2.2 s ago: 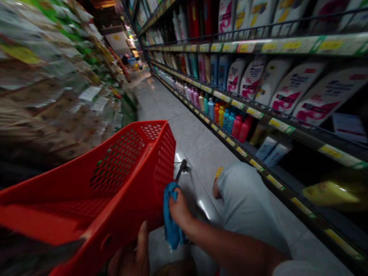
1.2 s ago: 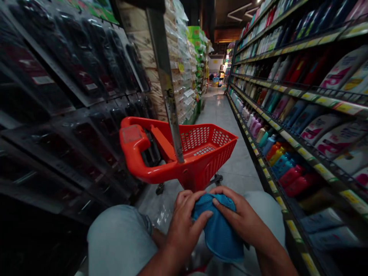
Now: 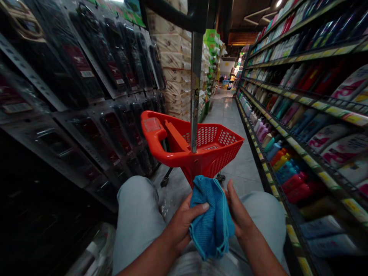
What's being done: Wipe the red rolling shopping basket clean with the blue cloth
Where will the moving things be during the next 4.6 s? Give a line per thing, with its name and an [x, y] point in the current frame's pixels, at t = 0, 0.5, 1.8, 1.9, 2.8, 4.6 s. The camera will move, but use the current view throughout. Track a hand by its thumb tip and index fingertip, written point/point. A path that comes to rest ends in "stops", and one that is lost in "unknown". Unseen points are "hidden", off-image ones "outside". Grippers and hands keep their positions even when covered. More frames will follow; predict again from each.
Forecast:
red rolling shopping basket: [197, 150] [197, 150] [187, 148] [177, 150] [186, 141] [200, 140]
blue cloth: [211, 216] [223, 184] [236, 141] [238, 142] [231, 161] [239, 163]
left hand: [210, 205]/[212, 192] [215, 210]/[217, 185] [166, 159]/[164, 161] [187, 166]/[183, 167] [215, 144]/[207, 146] [233, 177]/[223, 180]
right hand: [226, 179]/[203, 185] [216, 193]/[211, 183] [237, 143]/[236, 143] [241, 144]/[239, 143] [227, 161]/[229, 160] [239, 156]/[236, 157]

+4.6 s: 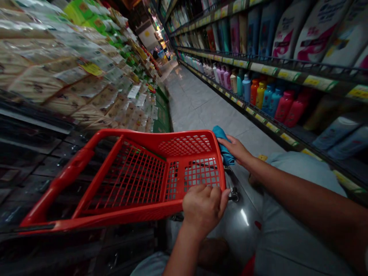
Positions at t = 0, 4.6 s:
blue cloth: [223, 146] [211, 206]
right hand: [217, 140]/[216, 141] [217, 219]/[210, 213]

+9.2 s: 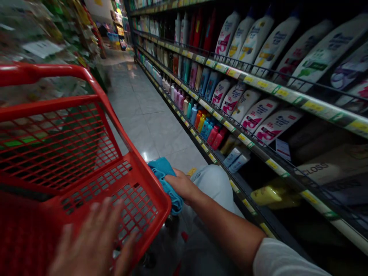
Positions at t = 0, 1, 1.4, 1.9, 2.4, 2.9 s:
red rolling shopping basket: [81, 180] [74, 189] [76, 172] [85, 165] [92, 160] [89, 155]
blue cloth: [165, 182] [139, 180] [128, 150] [140, 140] [162, 129] [161, 171]
left hand: [139, 239]/[130, 206] [129, 226]/[124, 218] [114, 207]/[114, 200] unknown
right hand: [166, 180]/[165, 180] [140, 178]/[138, 164] [131, 152]/[130, 138] [140, 144]/[142, 132] [164, 125]/[164, 122] [165, 159]/[163, 162]

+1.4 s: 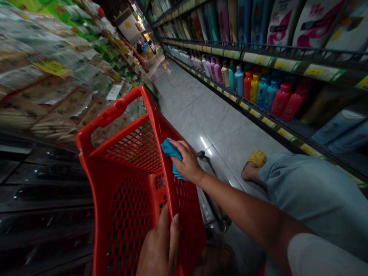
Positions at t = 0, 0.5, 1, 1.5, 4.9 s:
red rolling shopping basket: [141, 192] [146, 183] [150, 175] [142, 178] [133, 220]
blue cloth: [174, 156] [180, 144] [197, 126] [212, 163] [221, 108]
right hand: [177, 157]/[172, 144] [182, 148]/[179, 134] [197, 121]/[197, 115] [213, 151]/[212, 154] [187, 95]/[190, 97]

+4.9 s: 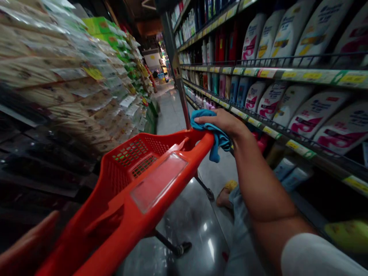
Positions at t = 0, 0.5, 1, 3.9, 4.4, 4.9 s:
red rolling shopping basket: [138, 188] [125, 195] [119, 198] hidden [141, 173] [144, 176]
blue cloth: [212, 132] [214, 152] [196, 164] [181, 162] [182, 168] [196, 168]
right hand: [196, 120]/[196, 122] [196, 136]/[196, 137] [190, 162]/[191, 168] [182, 156]/[186, 150] [185, 161]/[188, 156] [197, 161]/[196, 160]

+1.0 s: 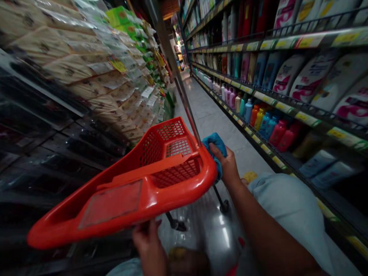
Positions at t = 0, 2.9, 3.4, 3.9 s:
red rolling shopping basket: [147, 176] hidden [163, 157] [166, 160]
blue cloth: [214, 151] [198, 150] [199, 156] [212, 158]
right hand: [209, 148]/[210, 155] [199, 145]/[203, 139] [201, 150]/[205, 146] [214, 151]/[213, 149]

